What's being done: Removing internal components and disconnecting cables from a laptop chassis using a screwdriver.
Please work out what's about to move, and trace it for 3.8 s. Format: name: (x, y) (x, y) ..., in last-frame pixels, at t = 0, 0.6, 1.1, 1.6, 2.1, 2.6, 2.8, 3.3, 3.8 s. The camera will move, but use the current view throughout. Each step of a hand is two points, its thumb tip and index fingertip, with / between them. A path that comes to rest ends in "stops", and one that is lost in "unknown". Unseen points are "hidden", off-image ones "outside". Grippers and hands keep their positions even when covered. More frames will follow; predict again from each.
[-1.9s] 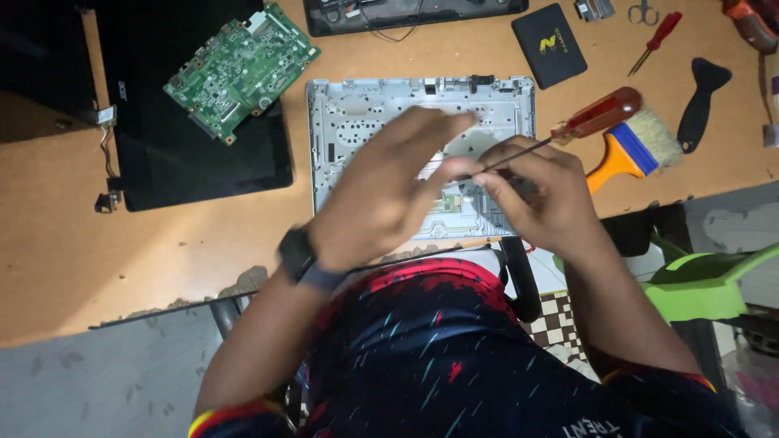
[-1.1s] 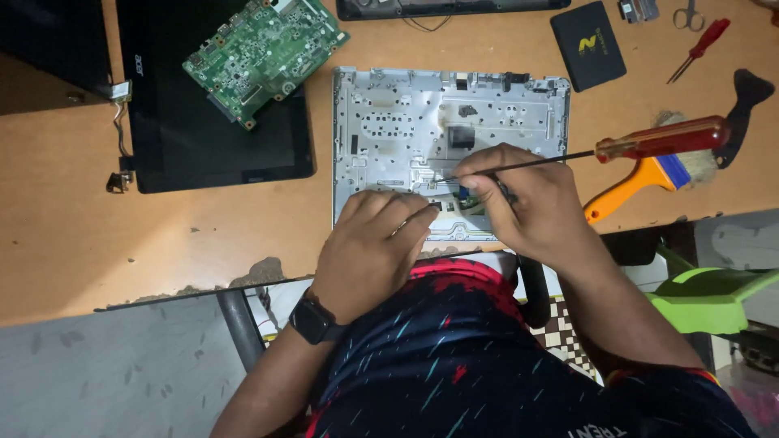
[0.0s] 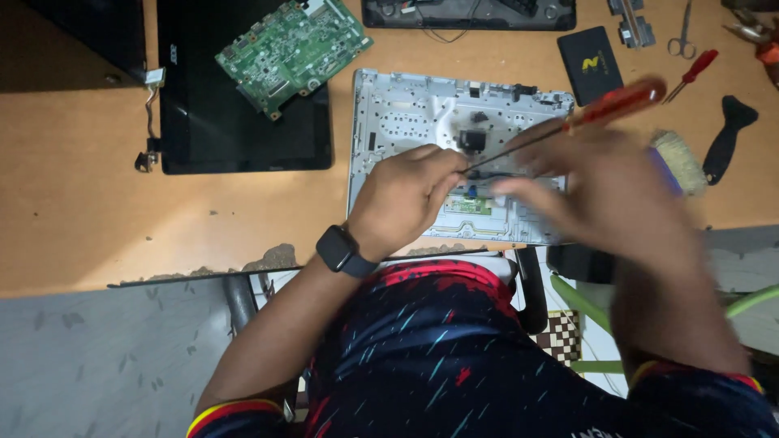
long screwdriver with red handle: (567, 127) (541, 158) (540, 154) (531, 162) (676, 64) (700, 145) (692, 151) (685, 157) (691, 152)
small metal tweezers: hidden (412, 191) (413, 206) (416, 205) (442, 193) hidden hidden hidden hidden
left hand: (455, 175)/(462, 169) (435, 203)/(432, 187) (426, 214)/(436, 199) (430, 214)/(439, 198) (438, 220)/(441, 194) (471, 253)/(470, 201) (473, 255)/(479, 207) (423, 232)/(419, 198) (424, 239)/(411, 187)
right hand: (497, 198)/(517, 177) (551, 187)/(539, 155) (565, 145)/(568, 129) (538, 162)/(595, 140) (736, 58)/(696, 41) (741, 169)/(729, 166) (730, 176)/(722, 171) (719, 170)/(707, 166) (731, 178)/(719, 177)

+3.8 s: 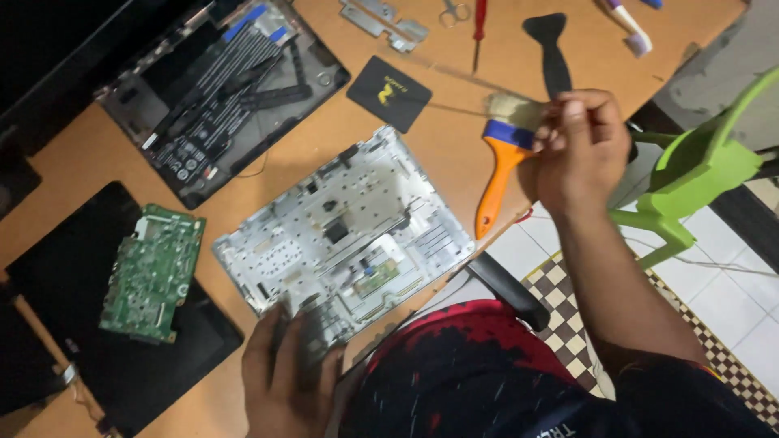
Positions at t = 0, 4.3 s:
left hand: (348, 351)/(305, 318) outside
right hand: (572, 101)/(564, 103) (570, 291)/(570, 277)

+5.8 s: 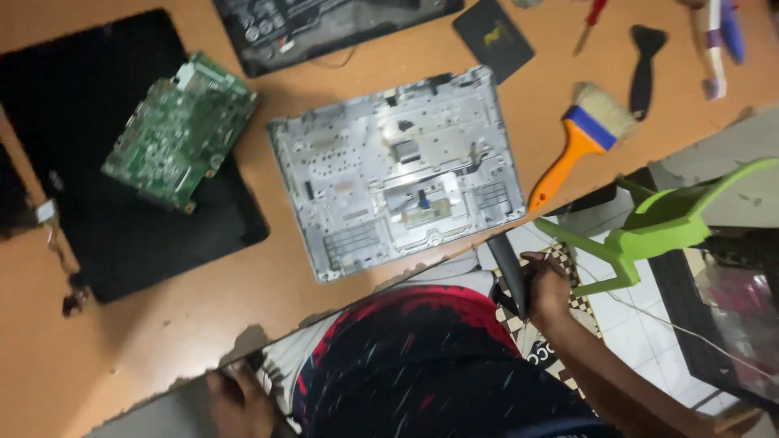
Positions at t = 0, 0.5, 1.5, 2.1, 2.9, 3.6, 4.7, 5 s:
long screwdriver with red handle: (544, 255) (546, 251) (505, 226) (485, 194) (480, 183) (416, 209) (490, 189) (498, 199)
small metal tweezers: hidden hidden (380, 214) hidden hidden hidden (401, 175) (400, 176)
left hand: (236, 362)/(231, 364) (319, 399)/(318, 373) (401, 228)/(401, 211) (395, 207)/(410, 203) (395, 202)/(412, 201) (397, 192)/(408, 199) (411, 202)/(412, 194) (408, 201)/(408, 194)
right hand: (540, 264)/(525, 253) (534, 264)/(524, 257) (476, 220)/(474, 213) (458, 217)/(456, 212) (450, 208)/(444, 204) (439, 217)/(418, 210) (475, 204)/(456, 193) (474, 206)/(457, 195)

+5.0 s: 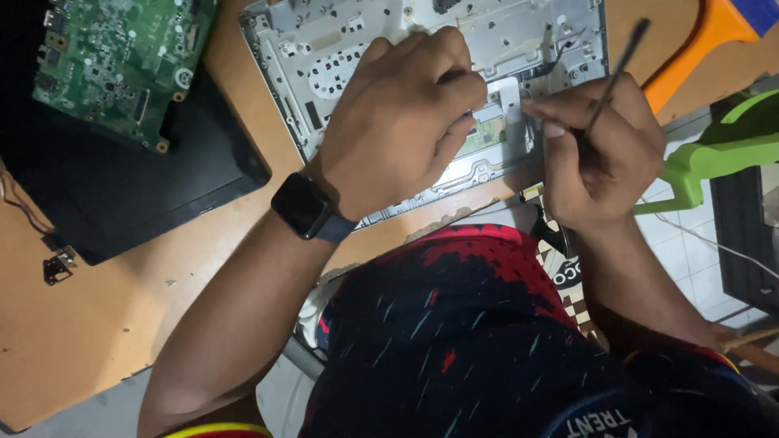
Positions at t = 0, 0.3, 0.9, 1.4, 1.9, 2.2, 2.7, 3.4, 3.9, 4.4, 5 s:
long screwdriver with red handle: (599, 107) (613, 124) (613, 164) (615, 171) (641, 172) (660, 152) (657, 152) (665, 167) (677, 180) (671, 163) (640, 147)
small metal tweezers: (450, 78) (450, 79) (451, 82) (456, 81) (461, 96) (445, 89) (446, 80) (452, 87) (451, 84) (466, 94) hidden
left hand: (460, 116)/(462, 106) (452, 116)/(462, 107) (454, 114)/(463, 114) (465, 108)/(469, 115) (450, 108)/(462, 104) (455, 99)/(455, 100) (458, 116)/(460, 97) (462, 107)/(461, 109) (457, 103)/(462, 108) (467, 125)/(467, 117) (487, 104)/(488, 104)
right hand: (557, 120)/(532, 104) (556, 118)/(536, 107) (554, 123)/(536, 114) stops

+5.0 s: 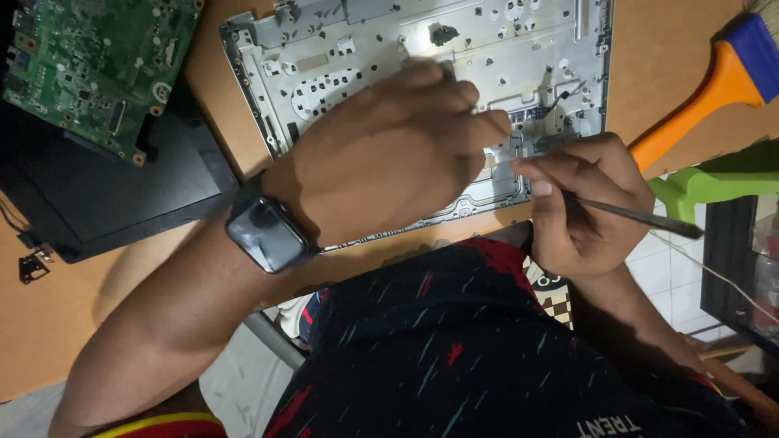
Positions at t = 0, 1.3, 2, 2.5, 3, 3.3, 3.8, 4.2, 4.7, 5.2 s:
long screwdriver with red handle: (618, 211) (613, 223) (621, 229) (649, 248) (653, 249) (653, 248) (653, 242) (639, 229) (620, 229) (616, 221)
left hand: (473, 147)/(475, 144) (462, 149)/(446, 163) (446, 151)/(437, 168) (439, 152)/(433, 173) (449, 155)/(432, 177) (454, 149)/(439, 178) (456, 147)/(439, 177) (446, 162)/(420, 182) (458, 149)/(461, 169) (471, 150)/(445, 168)

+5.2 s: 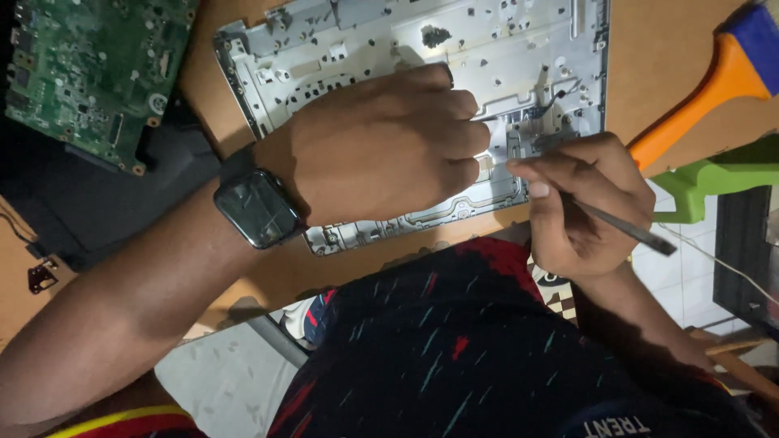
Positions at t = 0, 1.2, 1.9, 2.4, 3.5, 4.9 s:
long screwdriver with red handle: (609, 219) (611, 197) (644, 200) (636, 210) (629, 214) (627, 221)
left hand: (461, 150)/(435, 169) (435, 137)/(453, 159) (439, 141)/(457, 148) (452, 136)/(471, 145) (423, 129)/(430, 159) (449, 136)/(441, 162)

